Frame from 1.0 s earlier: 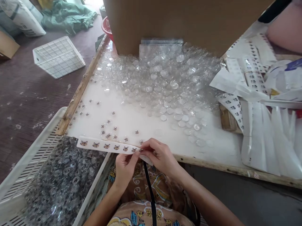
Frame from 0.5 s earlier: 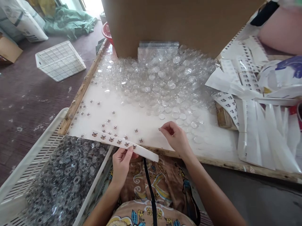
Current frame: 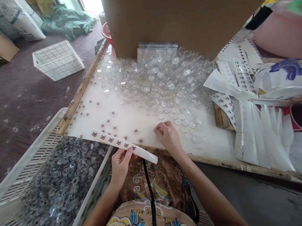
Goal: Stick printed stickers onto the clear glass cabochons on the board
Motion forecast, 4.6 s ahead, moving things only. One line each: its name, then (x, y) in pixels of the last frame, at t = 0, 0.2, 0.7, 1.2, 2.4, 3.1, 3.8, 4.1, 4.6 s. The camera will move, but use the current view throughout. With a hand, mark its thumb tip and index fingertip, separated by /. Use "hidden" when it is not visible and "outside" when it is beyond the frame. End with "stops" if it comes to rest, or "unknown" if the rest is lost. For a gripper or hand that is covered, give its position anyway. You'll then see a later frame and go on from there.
white strip of printed stickers: (124, 145) (122, 144) (124, 143) (127, 149) (132, 147) (137, 151) stops
clear glass cabochon with sticker: (156, 131) (147, 133) (144, 133) stops
clear glass cabochon with sticker: hidden hidden hidden hidden (153, 135) (147, 138) stops
left hand: (132, 149)/(134, 151) (130, 147)/(132, 151) (132, 146)/(135, 149) (135, 149)/(136, 151) (133, 145)/(134, 149) (136, 148)/(137, 153) (137, 151)/(139, 153) stops
right hand: (158, 130)/(156, 131) (153, 130)/(150, 124) (164, 134)/(160, 133) (145, 154)/(142, 155) (157, 133)/(155, 130) (162, 119)/(158, 120) (167, 127)/(168, 125) (172, 128)/(172, 124) (161, 129)/(155, 128)

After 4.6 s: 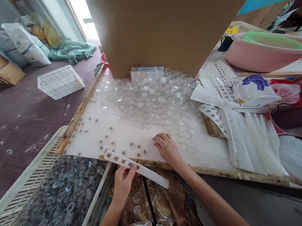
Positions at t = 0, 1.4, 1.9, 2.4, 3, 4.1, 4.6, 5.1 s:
white strip of printed stickers: (137, 168) (137, 167) hidden hidden (141, 165) (143, 160) stops
right hand: (158, 142)/(152, 141) (165, 149)/(160, 146) (164, 147)/(166, 149) (162, 156)/(161, 156) (159, 178)/(154, 172) (171, 136)/(172, 138) (169, 139)/(167, 139) (156, 149)/(154, 146)

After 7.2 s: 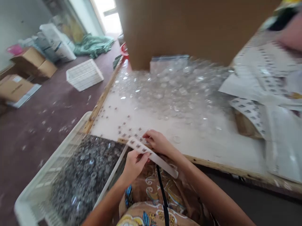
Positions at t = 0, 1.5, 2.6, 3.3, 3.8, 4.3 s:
white strip of printed stickers: (152, 155) (157, 151) (168, 157) (166, 159) (165, 160) (175, 169)
clear glass cabochon with sticker: hidden hidden (178, 138) (177, 137) (182, 142) (182, 145)
left hand: (150, 152)/(150, 158) (157, 148)/(155, 148) (157, 150)/(157, 154) (154, 152)/(156, 155) (163, 150)/(160, 150) (185, 150)/(181, 154)
right hand: (148, 138)/(145, 138) (177, 153)/(173, 152) (182, 133)/(183, 135) (179, 137)/(178, 138) (183, 139)/(184, 140) (184, 145)/(184, 139)

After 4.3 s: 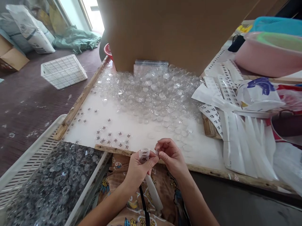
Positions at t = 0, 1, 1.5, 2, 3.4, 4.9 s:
white strip of printed stickers: (148, 178) (149, 183) (150, 181) (150, 182) (146, 181) (145, 185)
left hand: (158, 157)/(155, 161) (153, 155)/(152, 163) (153, 153)/(152, 161) (153, 153)/(152, 160) (151, 156)/(154, 160) (150, 160)/(151, 162)
right hand: (158, 152)/(159, 146) (155, 154)/(153, 152) (155, 152)/(153, 150) (155, 152)/(153, 151) (154, 152)/(152, 150) (152, 154)/(149, 153)

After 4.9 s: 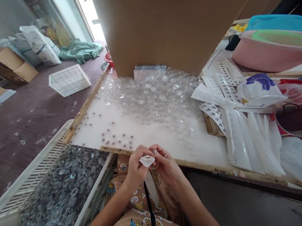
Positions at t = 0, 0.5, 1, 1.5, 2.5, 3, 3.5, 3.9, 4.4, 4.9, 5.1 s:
white strip of printed stickers: (149, 180) (149, 177) (148, 174) (145, 169) hidden hidden (136, 160) (125, 175) (109, 177) (107, 175) (107, 175)
red basin of clear cabochons: (109, 58) hidden hidden hidden hidden hidden (300, 63) (161, 89) (82, 104) (94, 95) (95, 95)
clear glass cabochon with sticker: (154, 152) (152, 151) (151, 147) (148, 143) hidden hidden hidden hidden hidden hidden hidden
left hand: (152, 156)/(154, 159) (152, 154)/(152, 157) (149, 153)/(151, 153) (147, 149)/(149, 151) unknown
right hand: (154, 151)/(152, 150) (154, 149)/(151, 149) (153, 145)/(151, 147) (150, 142)/(148, 145) unknown

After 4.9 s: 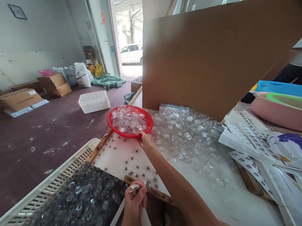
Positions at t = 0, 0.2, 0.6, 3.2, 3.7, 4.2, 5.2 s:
white strip of printed stickers: (143, 213) (142, 214) (143, 214) hidden hidden (186, 216) outside
red basin of clear cabochons: (130, 121) (130, 120) (131, 120) (156, 123) stops
right hand: (138, 132)/(142, 131) (137, 132)/(141, 130) (138, 130)/(140, 130) (183, 205)/(182, 189) (185, 207)/(182, 189) (191, 209)/(185, 192) (192, 208)/(190, 198)

